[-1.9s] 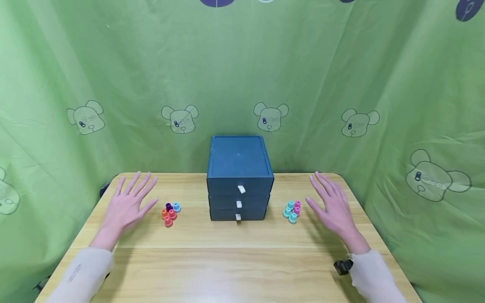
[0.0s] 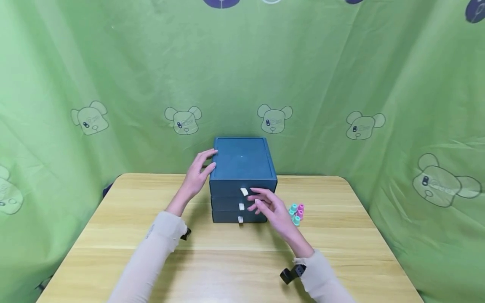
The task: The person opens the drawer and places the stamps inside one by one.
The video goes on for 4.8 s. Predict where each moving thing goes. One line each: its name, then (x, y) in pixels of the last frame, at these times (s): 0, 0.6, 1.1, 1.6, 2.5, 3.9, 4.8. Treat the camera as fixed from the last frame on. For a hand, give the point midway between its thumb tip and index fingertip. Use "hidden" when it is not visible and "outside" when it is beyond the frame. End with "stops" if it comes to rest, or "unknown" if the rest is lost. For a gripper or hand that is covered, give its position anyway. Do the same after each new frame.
dark blue top drawer with white pull tab: (243, 189) (243, 189) (243, 188) (243, 189) (243, 195) (244, 207) (245, 211)
right hand: (265, 194) (258, 191) (256, 191) (256, 192) (257, 201) (258, 224) (259, 234)

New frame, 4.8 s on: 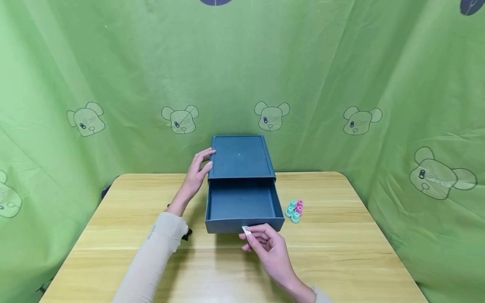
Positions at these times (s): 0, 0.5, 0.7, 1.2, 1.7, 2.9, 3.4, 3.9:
right hand: (258, 231) (259, 234) (259, 235) (260, 236) (298, 205) (318, 194) (311, 197) (309, 198)

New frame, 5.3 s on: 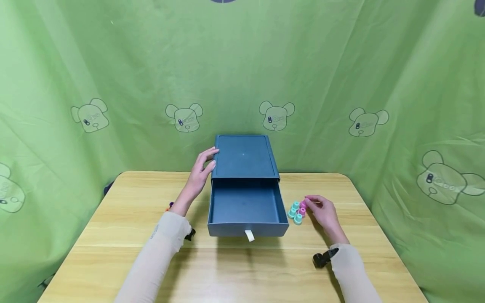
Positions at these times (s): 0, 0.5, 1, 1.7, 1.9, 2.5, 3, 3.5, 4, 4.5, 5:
pink stamp: (304, 205) (307, 198) (304, 191) (298, 185) (297, 182) (286, 176) (268, 173) (255, 178) (245, 180) (235, 185) (229, 191)
right hand: (316, 197) (320, 192) (318, 185) (313, 180) (312, 178) (301, 171) (282, 169) (268, 174) (257, 177) (248, 182) (242, 188)

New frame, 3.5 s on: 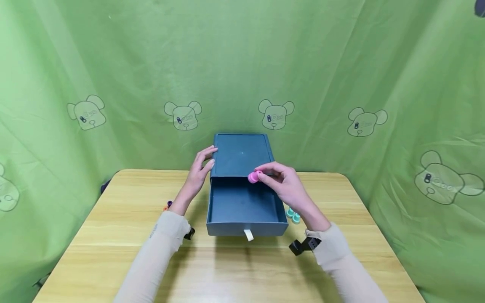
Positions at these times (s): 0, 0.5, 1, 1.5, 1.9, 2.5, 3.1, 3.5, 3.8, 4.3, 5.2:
pink stamp: (255, 177) (244, 179) (234, 184) (228, 190) (226, 196) (227, 203) stops
right hand: (268, 173) (257, 176) (247, 181) (242, 187) (239, 193) (239, 201) (240, 203) (241, 197) (248, 191) (275, 180) (310, 188)

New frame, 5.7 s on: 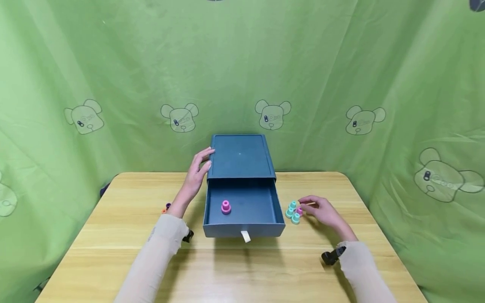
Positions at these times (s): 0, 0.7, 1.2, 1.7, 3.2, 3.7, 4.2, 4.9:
pink stamp: (299, 211) (299, 211) (299, 210) (300, 208) (291, 183) (272, 184) (253, 187) (236, 193)
right hand: (311, 203) (308, 206) (308, 206) (312, 202) (306, 179) (286, 179) (265, 183) (247, 190)

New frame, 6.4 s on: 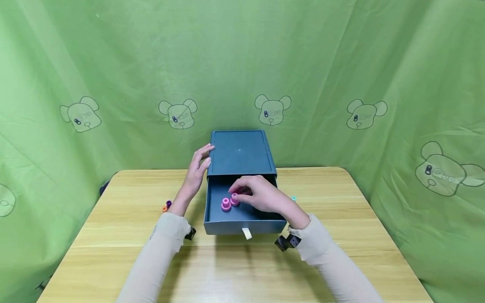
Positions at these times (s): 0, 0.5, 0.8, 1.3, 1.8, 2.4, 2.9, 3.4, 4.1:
right hand: (243, 195) (252, 184) (273, 176) (294, 179) (305, 191) (308, 204) stops

